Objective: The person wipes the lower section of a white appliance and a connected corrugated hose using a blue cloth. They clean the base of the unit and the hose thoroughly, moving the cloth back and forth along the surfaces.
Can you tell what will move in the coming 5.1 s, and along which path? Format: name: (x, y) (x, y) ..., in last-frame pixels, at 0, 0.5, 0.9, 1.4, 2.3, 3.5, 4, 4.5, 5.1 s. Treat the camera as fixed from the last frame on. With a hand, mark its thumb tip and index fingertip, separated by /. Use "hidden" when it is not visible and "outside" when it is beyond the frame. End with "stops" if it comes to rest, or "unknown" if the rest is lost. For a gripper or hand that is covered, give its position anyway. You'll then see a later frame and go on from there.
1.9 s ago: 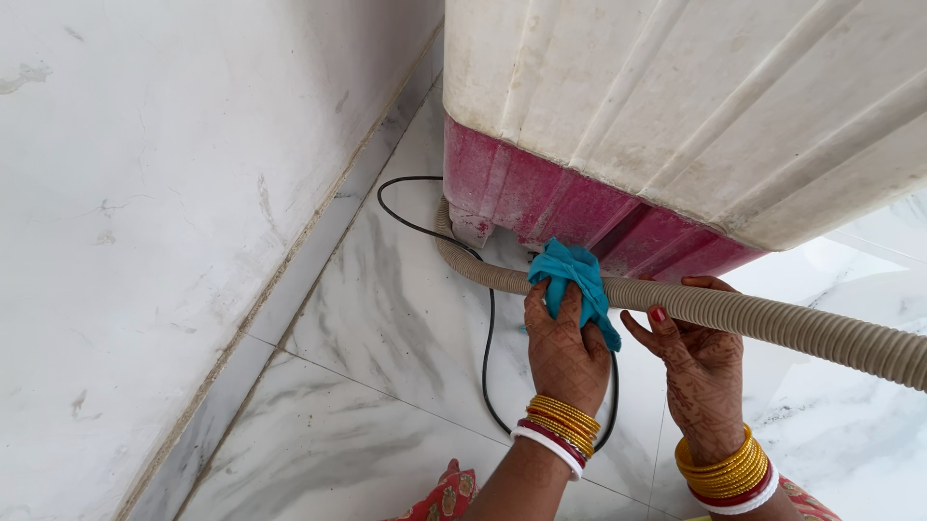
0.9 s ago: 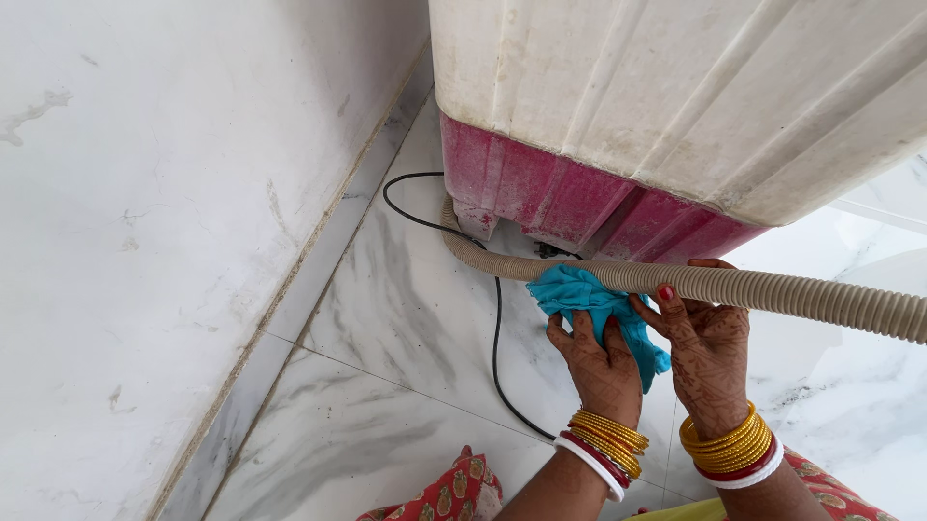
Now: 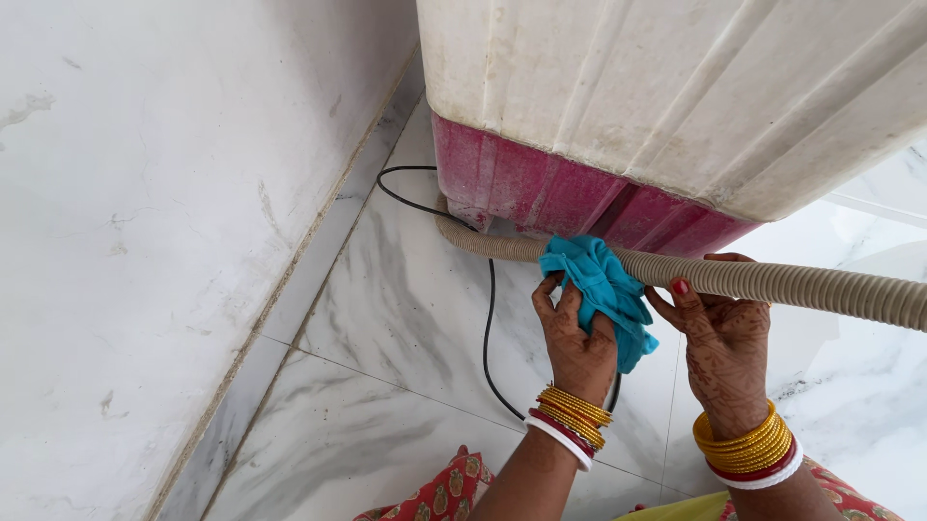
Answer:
blue cloth: (601, 289) (470, 275) (568, 265) (487, 268) (519, 276) (593, 282) (498, 277) (507, 272) (589, 286)
beige corrugated hose: (692, 275) (681, 293) (694, 278) (673, 295) (669, 297) (677, 294) (671, 303) (681, 293) (686, 284)
left hand: (591, 318)/(588, 264) (467, 283)/(452, 255) (551, 281)/(557, 248) (484, 290)/(483, 258) (514, 296)/(516, 267) (561, 293)/(586, 265) (496, 289)/(491, 265) (499, 289)/(496, 259) (582, 300)/(564, 272)
right hand: (680, 286)/(701, 262) (665, 309)/(680, 273) (677, 292)/(693, 263) (647, 320)/(660, 274) (642, 318)/(659, 276) (645, 313)/(665, 271) (630, 319)/(649, 281) (657, 307)/(676, 267) (661, 297)/(681, 263)

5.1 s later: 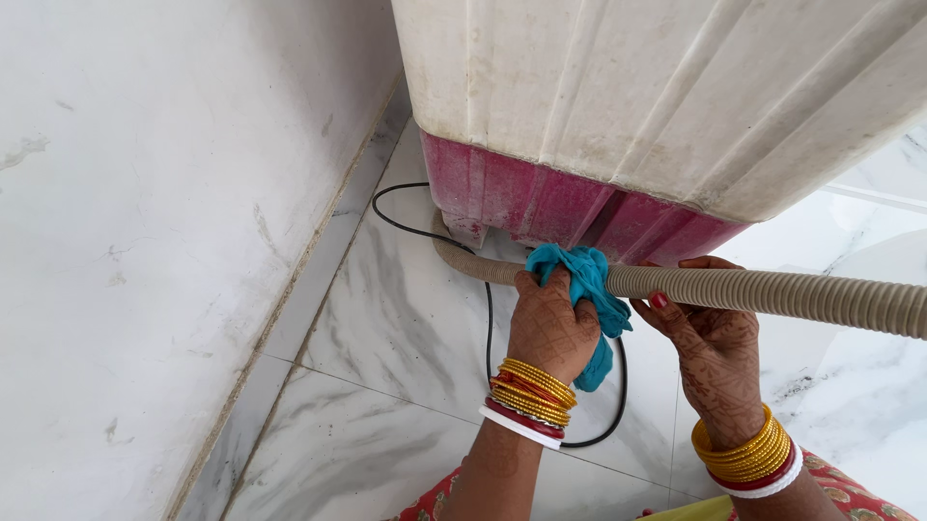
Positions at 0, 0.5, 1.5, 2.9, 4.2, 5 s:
blue cloth: (588, 289) (510, 280) (564, 291) (655, 296) (701, 290) (723, 298)
beige corrugated hose: (684, 285) (685, 293) (798, 297) (801, 312) (809, 307) outside
left hand: (581, 304)/(562, 276) (516, 303)/(494, 268) (561, 313)/(547, 267) (655, 340)/(642, 276) (708, 357)/(702, 272) (719, 350)/(695, 252)
right hand: (659, 299)/(678, 264) (656, 309)/(673, 271) (812, 311)/(817, 269) (809, 319)/(801, 288) (827, 311)/(785, 283) outside

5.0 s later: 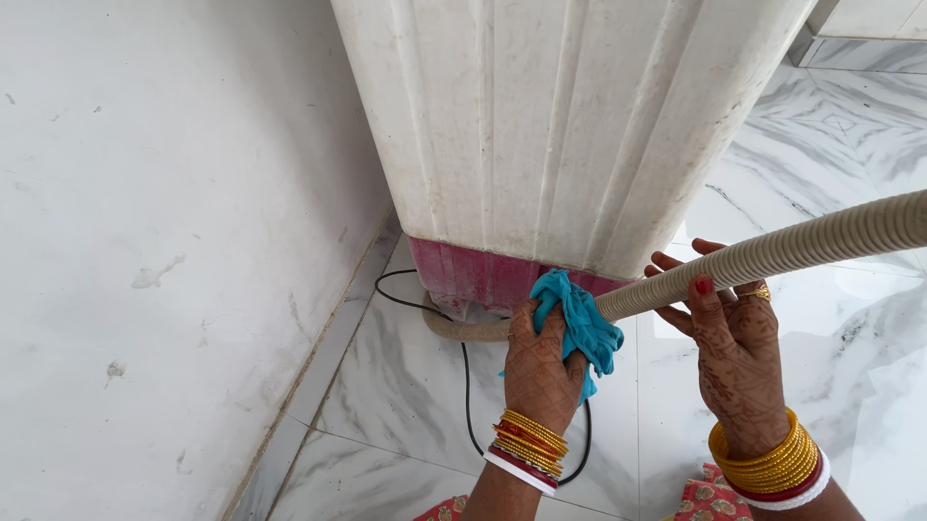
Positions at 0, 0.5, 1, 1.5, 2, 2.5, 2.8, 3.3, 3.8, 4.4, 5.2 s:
blue cloth: (581, 321) (652, 271) (614, 229) (562, 236) (543, 136) (438, 11) (426, 54) outside outside outside outside
beige corrugated hose: (666, 288) (707, 244) (653, 190) (620, 152) (586, 58) outside outside outside outside outside (402, 58)
left hand: (586, 355)/(559, 295) (651, 314)/(626, 232) (625, 279)/(603, 182) (560, 258)/(530, 184) (548, 161)/(512, 73) (465, 45)/outside (431, 51)/outside outside outside (439, 4)/outside (547, 76)/outside
right hand: (701, 285)/(693, 250) (715, 258)/(680, 246) (648, 228)/(618, 217) (613, 162)/(603, 113) (589, 25)/(558, 71) outside outside outside outside outside outside

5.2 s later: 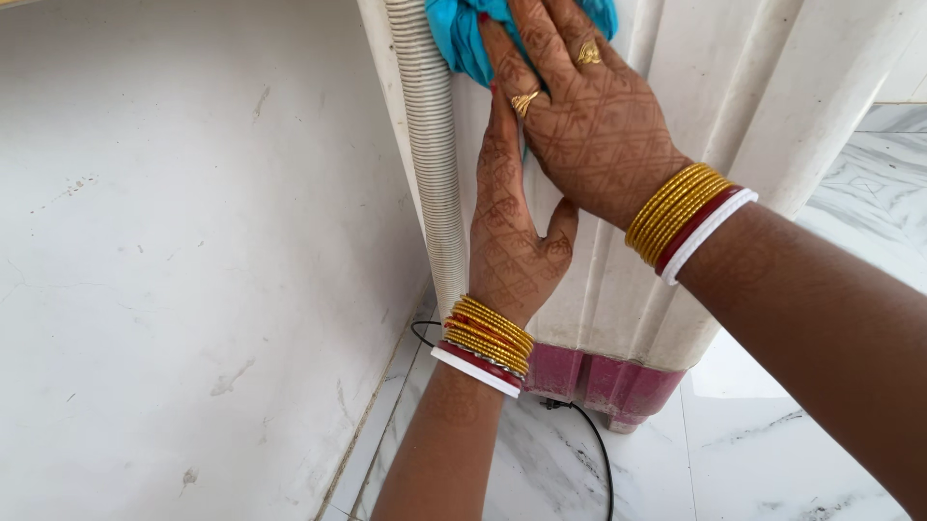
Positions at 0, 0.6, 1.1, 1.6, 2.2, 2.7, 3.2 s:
blue cloth: (500, 29) (522, 72) (521, 53) (528, 57) (536, 64) (552, 61) (559, 58)
left hand: (588, 194)/(502, 95) (505, 227)/(441, 166) (508, 249)/(457, 166) (595, 249)/(553, 193) (615, 172)/(600, 174) (522, 118)/(532, 121) (562, 152)/(554, 155)
right hand: (523, 101)/(490, 18) (510, 120)/(446, 92) (465, 81)/(429, 29) unknown

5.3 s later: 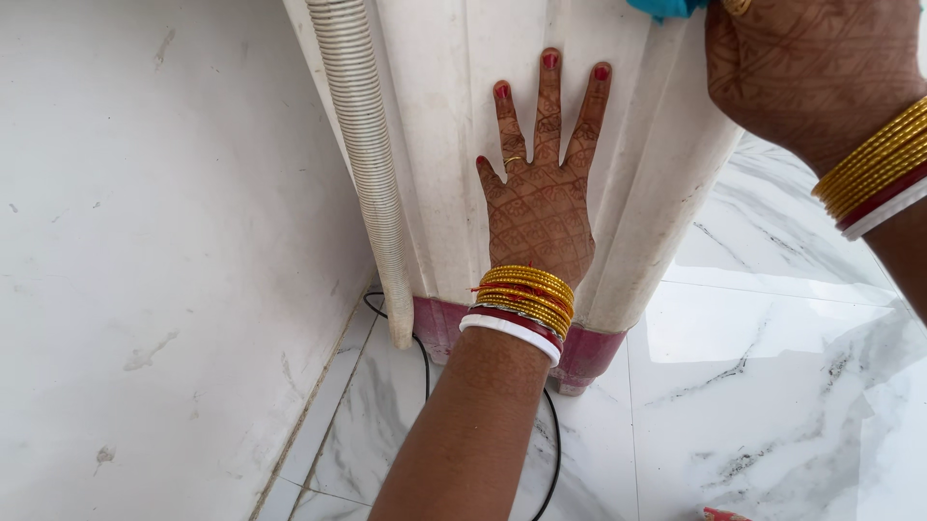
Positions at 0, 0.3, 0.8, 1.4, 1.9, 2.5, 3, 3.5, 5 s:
blue cloth: hidden (643, 21) (690, 35) (683, 65) (662, 42) (694, 71) (659, 179) (695, 125) (632, 213)
left hand: (542, 185)/(604, 60) (544, 192)/(607, 57) (544, 190)/(606, 61) (544, 196)/(608, 80) (540, 196)/(605, 88) (525, 213)/(585, 119) (533, 219)/(589, 127) (575, 261)/(587, 158) (583, 335)/(563, 264)

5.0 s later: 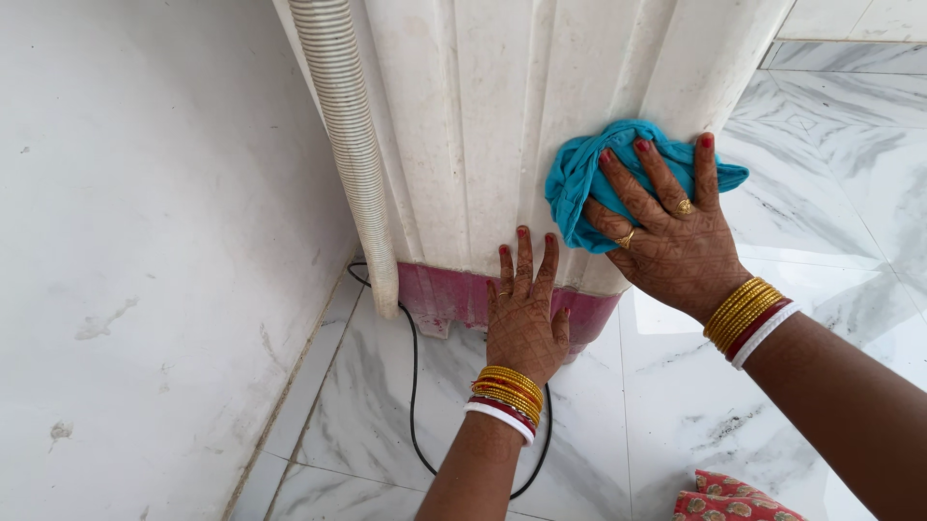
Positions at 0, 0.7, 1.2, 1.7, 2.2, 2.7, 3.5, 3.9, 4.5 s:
blue cloth: (623, 179) (546, 130) (492, 157) (413, 138) (403, 126) (438, 196) (482, 167) (524, 255) (575, 251)
left hand: (568, 308)/(550, 234) (535, 286)/(499, 216) (456, 333)/(400, 267) (427, 330)/(366, 268) (418, 328)/(358, 267) (406, 326)/(347, 268) (463, 334)/(423, 277) (486, 339)/(447, 280) (526, 362)/(497, 290)
right hand: (592, 245)/(577, 204) (532, 211)/(495, 163) (492, 225)/(443, 187) (400, 213)/(358, 168) (380, 194)/(344, 131) (460, 261)/(400, 223) (483, 244)/(445, 197) (551, 310)/(495, 278) (569, 308)/(540, 268)

